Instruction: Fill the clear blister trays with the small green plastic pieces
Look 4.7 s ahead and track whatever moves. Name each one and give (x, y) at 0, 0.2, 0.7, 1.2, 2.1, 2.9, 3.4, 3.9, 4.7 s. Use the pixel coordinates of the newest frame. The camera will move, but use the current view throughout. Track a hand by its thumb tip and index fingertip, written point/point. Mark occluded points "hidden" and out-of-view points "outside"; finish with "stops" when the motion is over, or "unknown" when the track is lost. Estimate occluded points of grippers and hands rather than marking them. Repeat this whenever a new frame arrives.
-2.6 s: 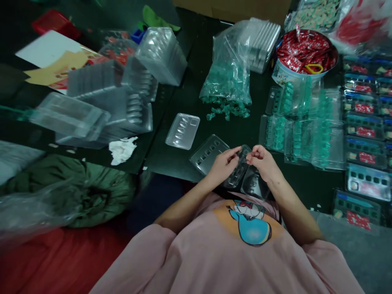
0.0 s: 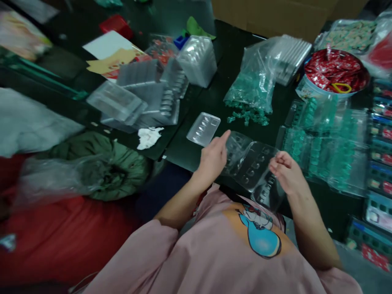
clear blister tray: (232, 153) (232, 153) (232, 153) (232, 153) (217, 153) (223, 148) (214, 150) stops
clear blister tray: (244, 159) (181, 145) (176, 144) stops
clear blister tray: (258, 167) (267, 163) (253, 152) (236, 158) (250, 154) (244, 153) stops
left hand: (221, 145)/(227, 131) (167, 137)/(168, 126) (165, 136)/(167, 133) (218, 156)/(219, 150) (200, 160)/(204, 155) (237, 167)/(237, 157) (256, 171)/(262, 161) (270, 176)/(274, 170) (282, 192)/(283, 174)
right hand: (270, 162)/(278, 159) (279, 156)/(286, 153) (259, 141)/(262, 135) (250, 155)/(250, 149) (264, 163)/(260, 152) (282, 178)/(280, 172) (287, 176)/(283, 175) (276, 170)/(273, 168) (276, 180)/(279, 179)

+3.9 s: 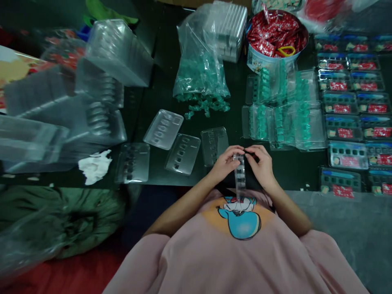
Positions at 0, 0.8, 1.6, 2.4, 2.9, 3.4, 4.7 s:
clear blister tray: (239, 176) (248, 175) (248, 175) (241, 170) (172, 153) hidden (136, 119)
clear blister tray: (241, 176) (250, 175) (249, 175) (262, 173) (249, 170) (238, 166) (157, 108)
left hand: (241, 163)/(246, 154) (258, 173)/(255, 155) (259, 173)/(255, 154) (238, 164)/(239, 150) (168, 143)/(159, 131) unknown
right hand: (248, 154)/(245, 153) (248, 164)/(252, 162) (247, 165)/(251, 162) (269, 163)/(276, 159) (246, 173)/(247, 168) (221, 161)/(224, 156) (175, 105)/(173, 105)

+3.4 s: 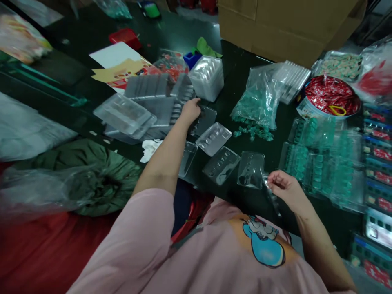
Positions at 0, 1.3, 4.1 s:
clear blister tray: (271, 194) (213, 117) (213, 117)
clear blister tray: (214, 139) (214, 139) (237, 158)
right hand: (266, 187)/(269, 182) (233, 122)/(230, 122) (238, 144)/(244, 139)

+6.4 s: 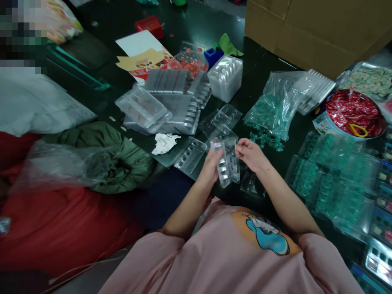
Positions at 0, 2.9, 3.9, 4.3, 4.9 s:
clear blister tray: (233, 159) (235, 171) (257, 157) (245, 163) (242, 168)
clear blister tray: (222, 163) (234, 133) stops
clear blister tray: (232, 159) (233, 171) (193, 116) (184, 106) (169, 88)
clear blister tray: (233, 159) (236, 172) (256, 158) (244, 164) (242, 169)
left hand: (221, 150)/(217, 139) (234, 162)/(227, 144) (183, 112)/(186, 104) unknown
right hand: (236, 148)/(240, 144) (238, 166)/(241, 160) (271, 147)/(275, 141) (256, 153)/(259, 149) (246, 161)/(248, 157)

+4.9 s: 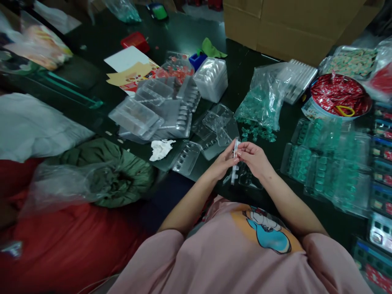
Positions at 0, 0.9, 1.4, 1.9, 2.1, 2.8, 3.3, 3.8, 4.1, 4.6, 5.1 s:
clear blister tray: (248, 175) (248, 175) (248, 175) (248, 175) (255, 174) (260, 175) (262, 175) (266, 181) stops
clear blister tray: (236, 161) (242, 157) (243, 161) (270, 159) (281, 176) (279, 196) (273, 194) stops
clear blister tray: (235, 161) (210, 137) (185, 125) (157, 110) (157, 110) hidden hidden hidden hidden hidden hidden
small green plastic piece: hidden hidden hidden hidden hidden hidden hidden (277, 138) (272, 140) (285, 163) (285, 172)
left hand: (239, 159)/(238, 139) (205, 128)/(207, 118) unknown
right hand: (236, 152)/(239, 149) (252, 145)/(256, 141) (247, 149)/(252, 146) (280, 154)/(285, 147) (296, 176)/(301, 170) (289, 199)/(287, 192) (290, 200)/(285, 194) (282, 142)/(277, 138) (273, 143)/(272, 139) (288, 168)/(288, 165) (298, 180)/(297, 178)

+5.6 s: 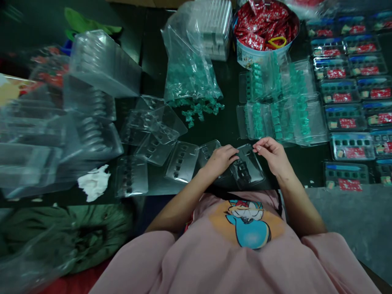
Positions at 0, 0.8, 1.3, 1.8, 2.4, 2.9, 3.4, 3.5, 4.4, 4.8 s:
small green plastic piece: hidden (220, 106) (222, 130) (237, 147) (237, 153) (243, 159) stops
left hand: (238, 157)/(239, 154) (240, 156)/(241, 156) (224, 134)/(224, 124) (239, 154)/(234, 144) (237, 154)/(237, 149) (242, 162)/(242, 158) (244, 163)/(244, 160) (243, 163)/(243, 159) (246, 166)/(244, 162) (244, 163)/(244, 161)
right hand: (256, 146)/(256, 146) (223, 109)/(220, 105) (224, 130)/(224, 128) (238, 151)/(239, 151) (246, 156)/(245, 155) (250, 159)/(250, 158) (248, 160)/(248, 159) stops

